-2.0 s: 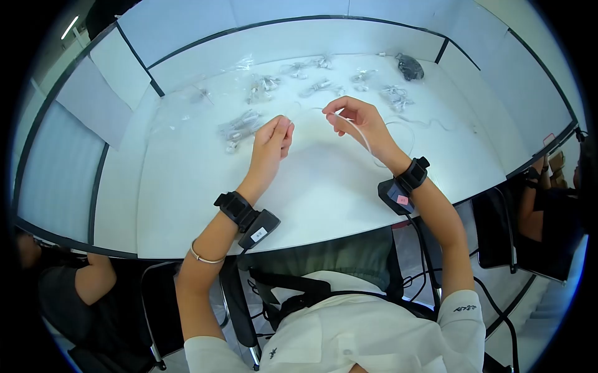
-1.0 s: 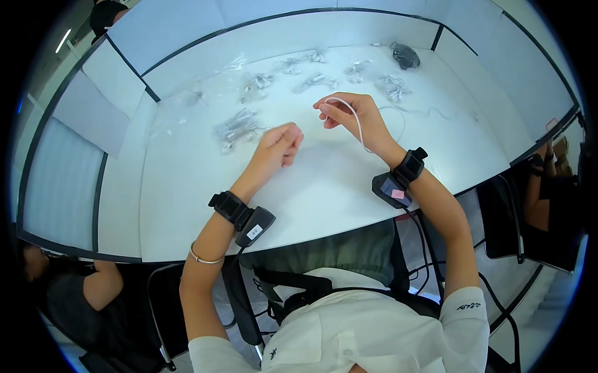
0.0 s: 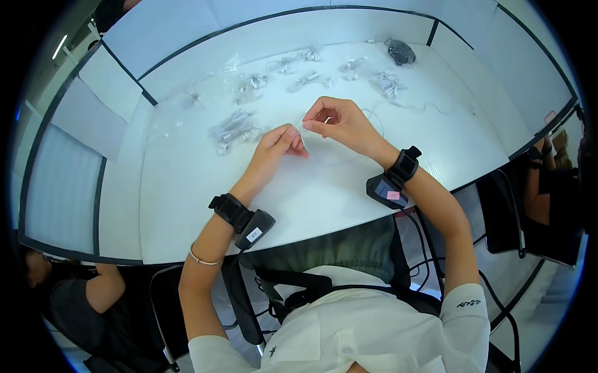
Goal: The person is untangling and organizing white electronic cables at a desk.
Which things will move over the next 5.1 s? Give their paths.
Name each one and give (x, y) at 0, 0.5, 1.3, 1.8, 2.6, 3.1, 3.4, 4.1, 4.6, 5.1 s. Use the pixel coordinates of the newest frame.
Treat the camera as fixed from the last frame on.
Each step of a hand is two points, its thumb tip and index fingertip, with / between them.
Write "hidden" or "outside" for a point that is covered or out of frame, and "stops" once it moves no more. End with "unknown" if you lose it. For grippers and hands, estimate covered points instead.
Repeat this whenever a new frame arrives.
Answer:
white cable: (301, 131) (298, 134) (298, 135) (299, 136) (303, 132) (287, 118) (272, 137) (274, 136) (291, 124) (295, 128)
left hand: (292, 127)/(293, 146) (296, 125)/(296, 146) (297, 129)/(294, 149) (294, 126)/(299, 147) (301, 128)/(303, 149) (286, 120)/(291, 139) (267, 113)/(276, 128) (274, 118)/(278, 133) (288, 124)/(291, 142) (294, 126)/(299, 145)
right hand: (309, 124)/(310, 124) (307, 122)/(313, 118) (314, 122)/(328, 140) (307, 117)/(315, 138) (311, 113)/(315, 134) (310, 114)/(306, 128) (294, 160)/(295, 165) (299, 153)/(302, 152) (308, 131)/(315, 128) (304, 134)/(310, 131)

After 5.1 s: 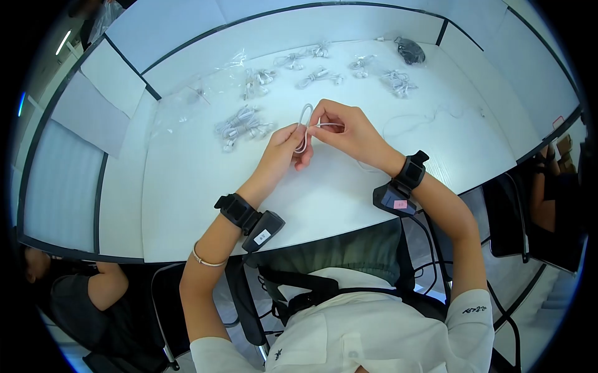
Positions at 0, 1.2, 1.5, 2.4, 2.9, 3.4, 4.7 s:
right hand: (314, 132)/(320, 128) (318, 131)/(313, 126) (321, 125)/(318, 126) (325, 123)/(322, 126) (331, 110)/(336, 122) (341, 104)/(344, 113) (315, 125)/(317, 128)

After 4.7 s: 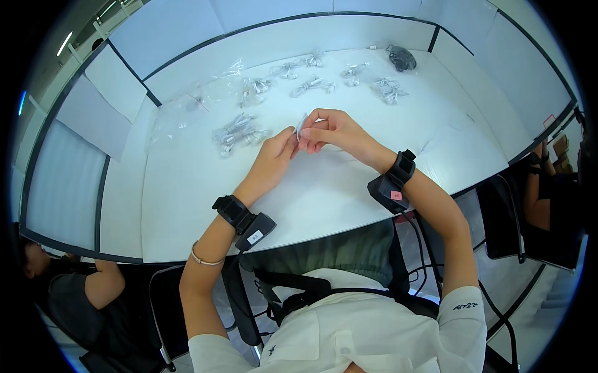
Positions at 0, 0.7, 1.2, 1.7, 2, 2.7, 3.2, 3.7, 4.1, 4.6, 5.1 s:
white cable: (299, 131) (303, 134) (307, 136) (306, 135) (308, 136) (308, 139) (274, 134) (273, 137) (272, 139) (277, 125) (283, 119)
left hand: (294, 136)/(295, 146) (302, 139)/(304, 153) (302, 136)/(309, 149) (304, 144)/(308, 151) (304, 143)/(312, 154) (307, 139)/(305, 159) (274, 115)/(276, 135) (270, 112)/(273, 129) (269, 117)/(274, 134) (274, 118)/(281, 138) (282, 129)/(291, 138)
right hand: (305, 131)/(307, 134) (304, 131)/(308, 131) (307, 123)/(316, 134) (308, 119)/(320, 140) (311, 118)/(323, 138) (309, 123)/(324, 139) (304, 132)/(305, 135) (293, 151)/(294, 147) (289, 151)/(288, 148) (287, 144)/(293, 141) (290, 142)/(296, 136)

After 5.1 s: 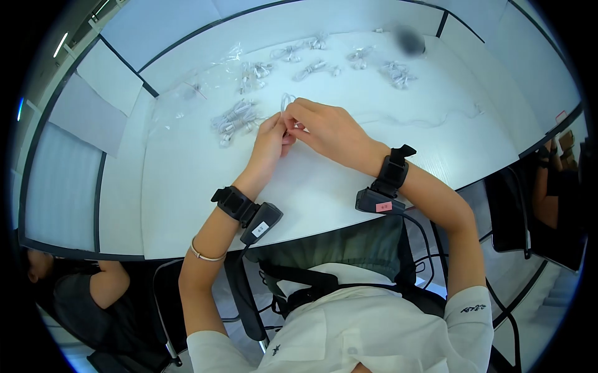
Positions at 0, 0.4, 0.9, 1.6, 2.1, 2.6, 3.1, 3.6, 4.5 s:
white cable: (286, 105) (296, 122) (298, 110) (280, 103) (277, 102) (285, 103) (286, 102) (296, 114) (308, 119)
left hand: (285, 115)/(295, 126) (293, 122)/(296, 131) (298, 116)/(292, 138) (281, 106)/(279, 130) (275, 108)/(275, 128) (283, 109)/(283, 130) (281, 105)/(294, 120) (295, 121)/(289, 133) (306, 123)/(296, 147)
right hand: (295, 130)/(300, 123) (299, 127)/(298, 116) (306, 115)/(299, 97) (322, 93)/(327, 99) (310, 105)/(312, 108) (306, 106)/(303, 118) (297, 107)/(297, 119) (312, 99)/(309, 100) (313, 115)/(314, 108)

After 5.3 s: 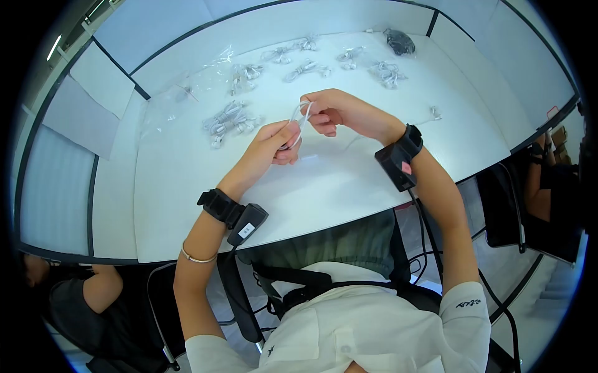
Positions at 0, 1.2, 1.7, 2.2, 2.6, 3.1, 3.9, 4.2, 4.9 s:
white cable: (298, 119) (293, 125) (291, 127) (299, 121) (306, 122) (303, 122) (259, 124) (276, 132) (288, 126)
left hand: (294, 120)/(285, 145) (299, 126)/(293, 142) (290, 112)/(289, 141) (294, 119)/(291, 143) (301, 124)/(298, 146) (302, 122)/(295, 145) (255, 101)/(259, 120) (276, 110)/(285, 124) (287, 115)/(289, 134)
right hand: (313, 105)/(315, 117) (293, 97)/(300, 117) (296, 92)/(305, 116) (300, 93)/(319, 115) (302, 107)/(327, 123) (299, 104)/(323, 117) (286, 133)/(293, 133) (284, 127)/(287, 125) (288, 118)/(291, 111)

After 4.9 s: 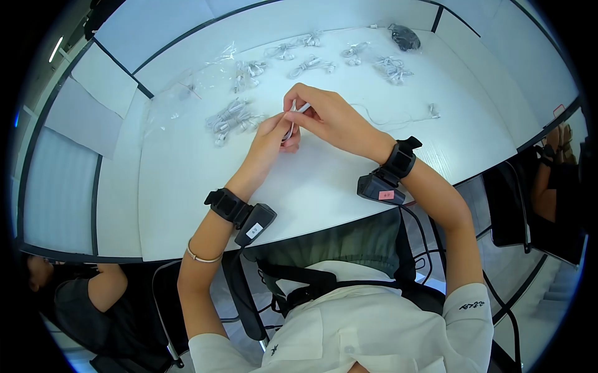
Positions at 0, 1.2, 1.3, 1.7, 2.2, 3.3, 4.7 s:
white cable: (292, 123) (297, 117) (299, 117) (300, 117) (304, 122) (302, 115) (294, 105)
left hand: (291, 113)/(292, 132) (291, 113)/(284, 139) (294, 113)/(287, 139) (294, 116)/(285, 140) (304, 126)/(293, 148) (299, 118)/(293, 143) (289, 111)/(286, 132)
right hand: (291, 115)/(294, 108) (303, 101)/(312, 104) (304, 100)/(313, 106) (307, 114)/(316, 124) (311, 109)/(320, 123) (309, 95)/(313, 110) (311, 89)/(310, 96)

